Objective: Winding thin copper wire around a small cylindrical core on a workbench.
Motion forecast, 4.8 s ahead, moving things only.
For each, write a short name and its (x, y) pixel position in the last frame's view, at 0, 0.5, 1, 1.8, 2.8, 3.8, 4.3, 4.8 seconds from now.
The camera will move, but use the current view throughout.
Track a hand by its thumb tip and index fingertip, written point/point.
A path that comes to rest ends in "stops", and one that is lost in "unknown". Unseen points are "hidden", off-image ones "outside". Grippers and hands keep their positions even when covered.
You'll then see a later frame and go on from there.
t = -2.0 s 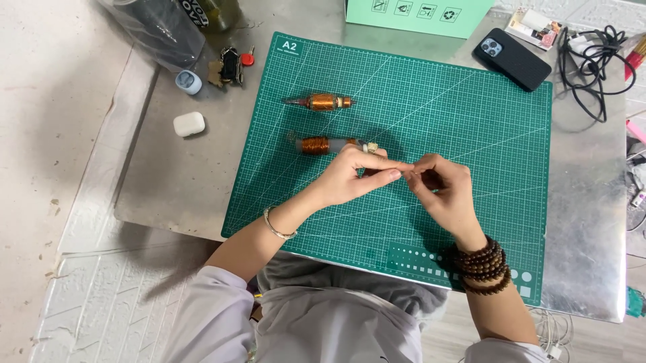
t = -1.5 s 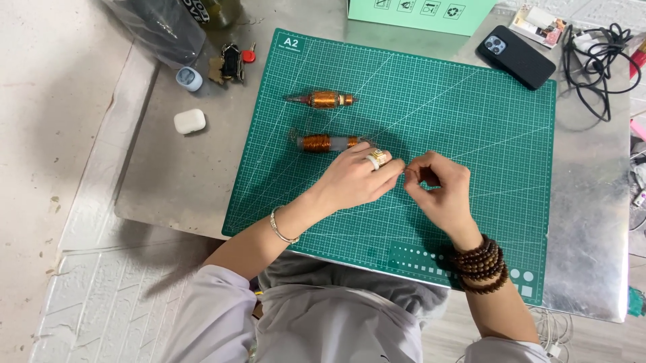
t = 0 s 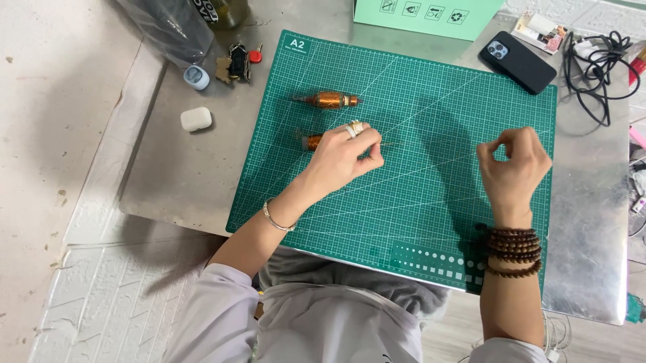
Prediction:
thin copper wire strand: (424, 143) (435, 135) (468, 145) (390, 154) (408, 149) (426, 134) (417, 108) (369, 103)
left hand: (375, 144)/(373, 149) (368, 134)/(364, 141) (376, 143)/(375, 149) (386, 161)/(391, 154) (393, 152)/(396, 150) (378, 133)/(379, 133) (335, 93)/(336, 95) (358, 114)/(363, 103)
right hand: (499, 142)/(501, 148) (545, 141)/(549, 140) (593, 148)/(593, 155) (397, 158)/(391, 128) (424, 152)/(421, 151) (474, 138)/(472, 142) (519, 133)/(522, 135) (503, 138)/(497, 141)

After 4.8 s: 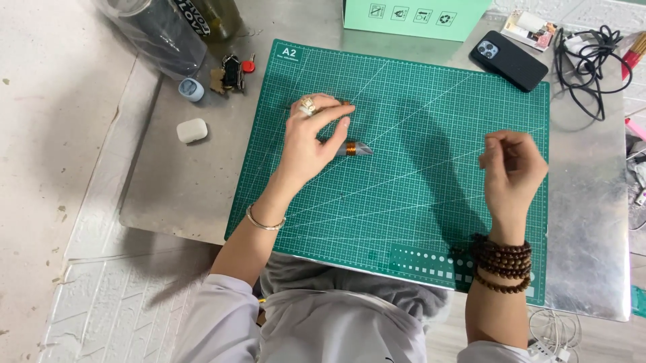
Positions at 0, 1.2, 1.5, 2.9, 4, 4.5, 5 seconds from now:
thin copper wire strand: (358, 109) (391, 147) (396, 165) (389, 148) (384, 147) (386, 147) (390, 154)
left hand: (348, 119)/(353, 109) (393, 165)/(398, 171) (396, 168)/(399, 176) (387, 153)/(393, 156) (377, 146)/(385, 144) (382, 150)/(395, 155) (388, 159)/(392, 177)
right hand: (494, 137)/(488, 141) (420, 164)/(418, 165) (401, 173)/(397, 175) outside (382, 163)/(376, 153) (386, 161)/(379, 176) (388, 164)/(377, 168)

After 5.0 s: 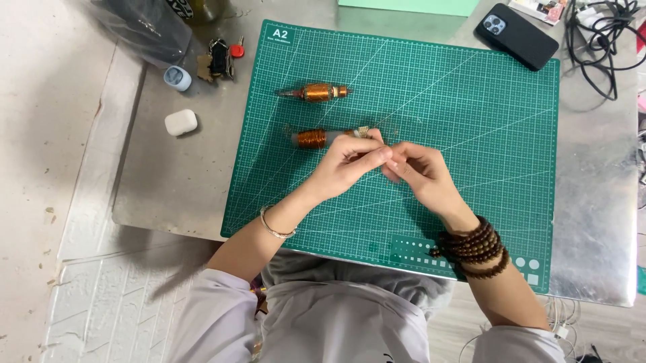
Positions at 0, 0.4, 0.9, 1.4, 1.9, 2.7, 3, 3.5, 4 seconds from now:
thin copper wire strand: (391, 146) (392, 153) (397, 151) (407, 152) (402, 147) stops
left hand: (389, 153)/(393, 172) (388, 165)/(390, 183) (393, 160)/(407, 149) (386, 163)/(372, 177) (390, 166)/(384, 176) (387, 166)/(378, 178) (389, 167)/(389, 174) (391, 170)/(392, 176) (388, 169)/(380, 182)
right hand: (390, 157)/(378, 161) (400, 164)/(394, 160) (405, 159)/(401, 164) (431, 153)/(429, 159) (398, 170)/(399, 165) (414, 174)/(415, 177) (411, 166)/(404, 160) (404, 174)/(407, 177) (413, 165)/(413, 175)

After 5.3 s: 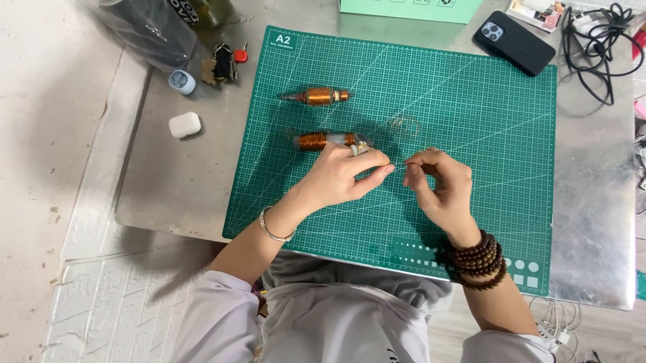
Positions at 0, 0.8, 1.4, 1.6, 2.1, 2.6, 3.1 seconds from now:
right hand: (411, 165)/(406, 162) (404, 165)/(397, 167) (401, 166)/(397, 173) (413, 159)/(409, 167) (414, 167)/(407, 155) (395, 175)/(391, 175) (398, 178)/(395, 177)

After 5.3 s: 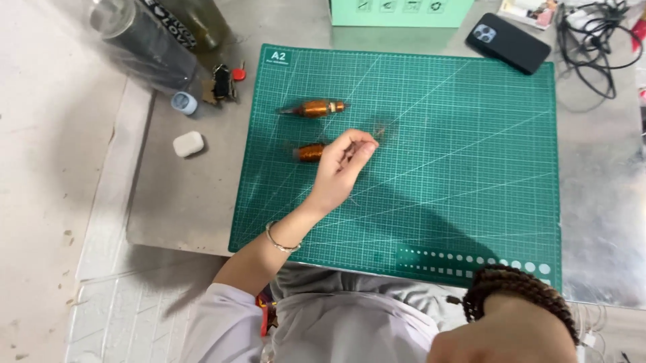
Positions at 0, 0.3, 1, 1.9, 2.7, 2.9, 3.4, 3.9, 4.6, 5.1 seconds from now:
thin copper wire strand: (380, 134) (373, 136) (371, 130) (370, 128) (380, 139) (380, 146) (378, 145) (379, 157) (381, 149) (375, 151)
left hand: (372, 148)/(377, 148) (365, 146)/(372, 145) (363, 143)/(369, 144) (363, 147)/(380, 141) (372, 151)/(387, 142) (358, 143)/(379, 138) (373, 148)/(388, 130) (360, 146)/(379, 146) (375, 154)/(382, 146) (373, 144)/(387, 131)

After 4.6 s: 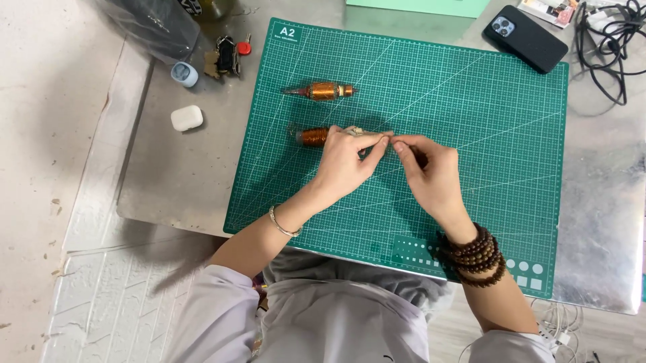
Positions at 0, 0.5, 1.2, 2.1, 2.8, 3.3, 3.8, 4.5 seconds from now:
thin copper wire strand: (391, 137) (385, 139) (398, 144) (401, 150) (393, 178) (393, 149) (394, 158) (394, 162)
left hand: (384, 142)/(392, 135) (384, 131)/(399, 119) (388, 155)/(398, 156) (395, 155)/(399, 172) (383, 136)/(400, 125) (392, 158)/(403, 167) (395, 164)/(410, 166) (392, 171)/(406, 167)
right hand: (400, 145)/(390, 145) (383, 147)/(371, 148) (401, 141)/(395, 156) (389, 149)/(388, 165) (383, 159)/(377, 173) (387, 173)/(383, 134) (382, 170)/(389, 147) (386, 164)/(389, 158)

